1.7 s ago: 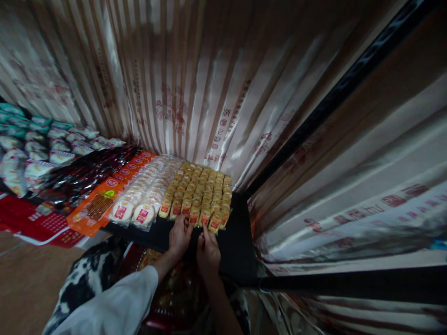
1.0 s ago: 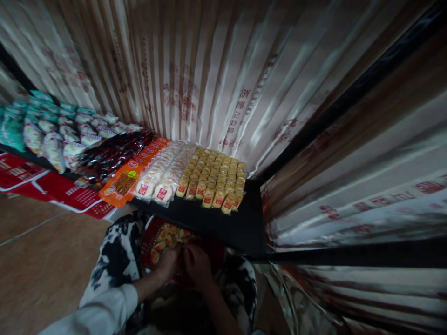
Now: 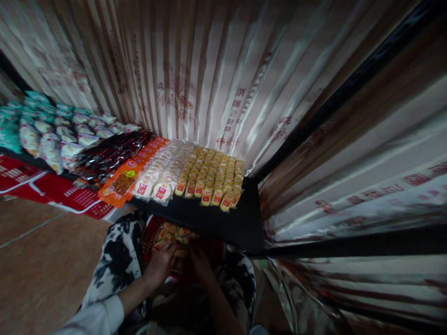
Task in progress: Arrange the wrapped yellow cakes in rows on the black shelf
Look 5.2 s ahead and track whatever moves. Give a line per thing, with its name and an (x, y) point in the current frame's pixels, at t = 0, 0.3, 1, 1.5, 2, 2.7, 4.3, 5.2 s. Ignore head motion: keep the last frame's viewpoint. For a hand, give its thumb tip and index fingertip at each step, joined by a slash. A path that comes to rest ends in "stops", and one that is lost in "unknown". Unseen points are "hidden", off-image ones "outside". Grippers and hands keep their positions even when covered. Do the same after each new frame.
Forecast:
wrapped yellow cake: (182, 251) (181, 246) (187, 238) (188, 230) (190, 227) (194, 196) (198, 193) (198, 193)
left hand: (172, 257)/(183, 249) (173, 251)/(179, 240) (180, 237)/(177, 232) (183, 228)/(181, 221) (189, 230)/(186, 220) (191, 202)/(189, 196) (192, 224)/(197, 224) (201, 250)/(204, 246)
right hand: (190, 248)/(188, 245) (192, 247)/(192, 243) (195, 245)/(197, 233) (200, 238)/(197, 231) (201, 228)/(206, 219) (209, 211)/(205, 199) (203, 222)/(199, 212) (204, 246)/(198, 241)

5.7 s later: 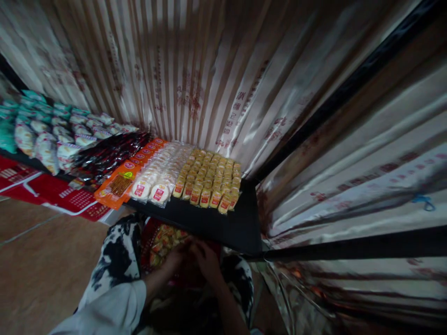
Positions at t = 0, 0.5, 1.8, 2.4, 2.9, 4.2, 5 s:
wrapped yellow cake: (186, 246) (189, 245) (186, 191) (186, 194) stops
right hand: (196, 248)/(192, 242) (199, 245)/(197, 235) (199, 210)/(194, 197) (200, 211)/(195, 197) (199, 213)/(195, 199) (195, 264)/(189, 266) (193, 243)/(192, 236)

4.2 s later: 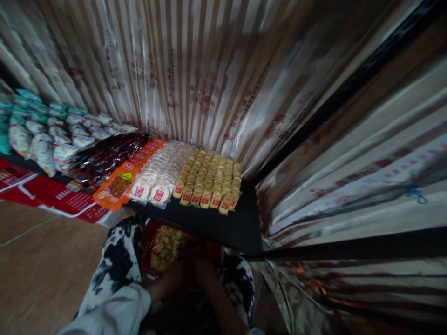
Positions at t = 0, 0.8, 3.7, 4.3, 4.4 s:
wrapped yellow cake: hidden (193, 241) (242, 172) stops
left hand: (191, 274)/(195, 268) (190, 249)/(191, 246) (259, 235)/(266, 221) (193, 252)/(196, 251) (194, 252)/(197, 250)
right hand: (196, 265)/(190, 267) (194, 244)/(193, 237) (248, 210)/(245, 200) (198, 240)/(196, 239) unknown

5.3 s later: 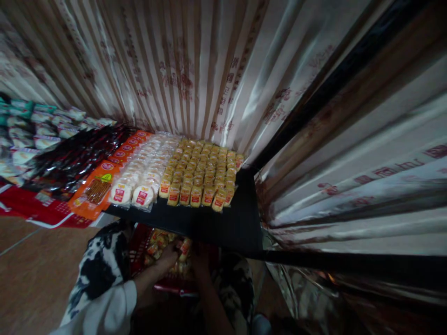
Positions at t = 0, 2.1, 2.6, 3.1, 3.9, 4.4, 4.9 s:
wrapped yellow cake: (184, 248) hidden hidden (240, 166) stops

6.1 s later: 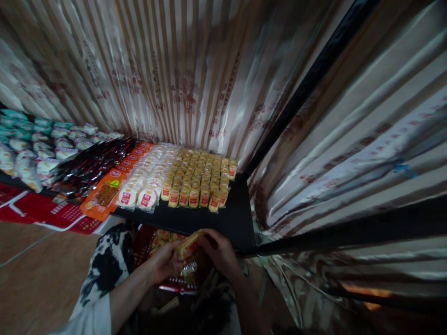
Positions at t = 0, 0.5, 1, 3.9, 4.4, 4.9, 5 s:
wrapped yellow cake: (189, 246) (210, 216) (238, 181) (234, 177) stops
left hand: (187, 243)/(190, 244) (208, 209)/(207, 208) (239, 175)/(243, 172) unknown
right hand: (201, 237)/(197, 234) (220, 215)/(216, 218) (239, 185)/(246, 177) (196, 257)/(195, 246) unknown

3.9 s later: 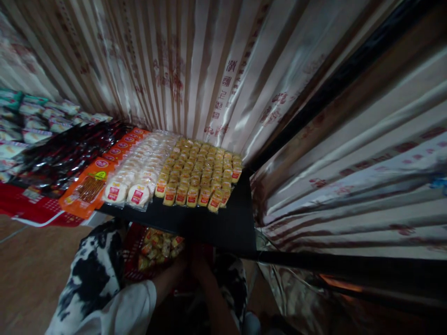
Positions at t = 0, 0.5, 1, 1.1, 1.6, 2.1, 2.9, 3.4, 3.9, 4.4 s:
wrapped yellow cake: hidden hidden (182, 253) (180, 255) (190, 248) (197, 239) (240, 196) (243, 179) (241, 179) hidden

